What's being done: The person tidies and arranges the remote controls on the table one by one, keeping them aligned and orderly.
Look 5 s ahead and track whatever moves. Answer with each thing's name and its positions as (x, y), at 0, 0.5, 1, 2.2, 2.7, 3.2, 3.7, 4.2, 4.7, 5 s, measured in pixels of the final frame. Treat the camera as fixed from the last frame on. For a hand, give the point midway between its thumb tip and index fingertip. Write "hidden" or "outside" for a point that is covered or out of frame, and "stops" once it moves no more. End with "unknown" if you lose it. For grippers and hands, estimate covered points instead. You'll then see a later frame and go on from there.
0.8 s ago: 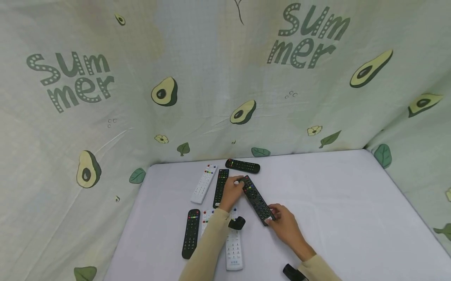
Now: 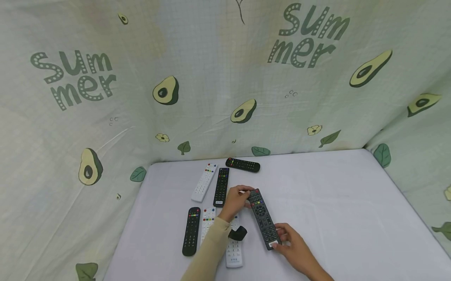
black remote with red button and white label: (264, 219) (262, 228) (258, 232) stops
left hand: (254, 193) (256, 201) (252, 207) (251, 206) (236, 192) (217, 182) (215, 177) (217, 175) stops
right hand: (275, 239) (272, 250) (267, 253) (267, 243) (261, 214) (241, 201) (230, 198) (223, 196) stops

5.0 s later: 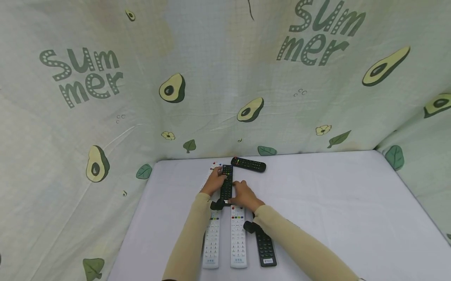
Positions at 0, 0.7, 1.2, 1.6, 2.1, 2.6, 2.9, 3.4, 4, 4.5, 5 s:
black remote with blue button and white label: (226, 184) (228, 182) (231, 181) (240, 187) (256, 197) (273, 209) (281, 217) (287, 225) (290, 235) stops
left hand: (224, 172) (223, 170) (221, 168) (228, 171) (242, 176) (260, 184) (269, 189) (276, 196) (285, 205) (286, 209) (286, 209)
right hand: (232, 195) (231, 191) (238, 188) (250, 196) (268, 209) (284, 224) (291, 232) (298, 242) (299, 251) stops

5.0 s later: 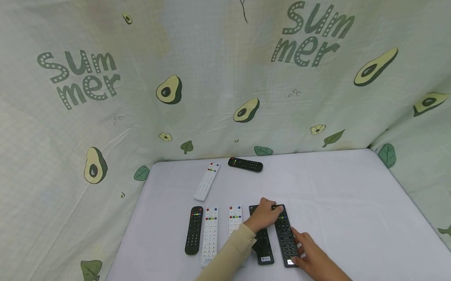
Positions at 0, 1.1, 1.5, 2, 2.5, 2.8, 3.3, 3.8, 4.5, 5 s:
rounded black remote: (246, 164) (246, 164) (246, 164) (246, 165) (246, 165) (247, 168) (256, 173) (269, 184) (291, 203) (300, 217)
left hand: (282, 208) (231, 170) (230, 167) (230, 165) (229, 165) (231, 166) (239, 172) (249, 179) (273, 192) (284, 199)
right hand: (293, 247) (276, 176) (270, 169) (263, 166) (264, 168) (266, 170) (277, 174) (290, 187) (313, 213) (317, 232)

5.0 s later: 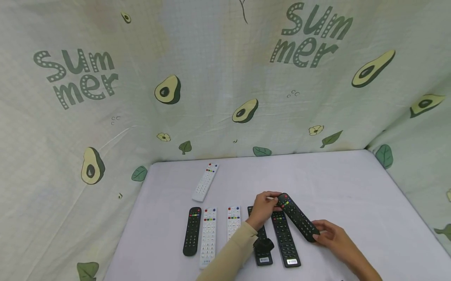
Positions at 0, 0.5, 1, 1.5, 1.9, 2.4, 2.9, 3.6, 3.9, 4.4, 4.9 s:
rounded black remote: (299, 217) (301, 225) (303, 228) (303, 228) (302, 218) stops
left hand: (283, 199) (288, 203) (294, 203) (297, 204) (277, 194) (240, 181) (214, 177) (191, 177) (189, 176) (190, 175) (194, 173)
right hand: (316, 232) (316, 242) (317, 246) (318, 242) (304, 217) (259, 205) (225, 195) (209, 187) (207, 188) (216, 188) (209, 185)

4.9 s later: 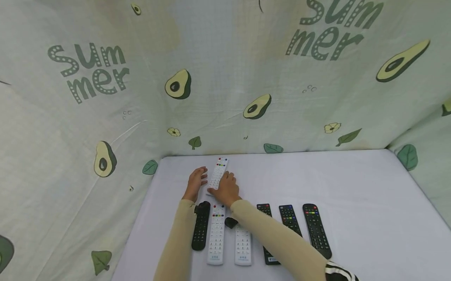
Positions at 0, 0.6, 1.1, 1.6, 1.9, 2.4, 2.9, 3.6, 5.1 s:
white remote with colored buttons: (218, 176) (226, 177) (226, 180) (230, 181) (243, 184) (274, 197) (308, 211) (338, 227) (348, 238)
left hand: (204, 169) (207, 166) (211, 165) (212, 166) (223, 169) (251, 178) (287, 186) (320, 197) (325, 203)
right hand: (218, 182) (230, 188) (234, 191) (241, 189) (258, 193) (291, 211) (327, 228) (357, 250) (371, 245)

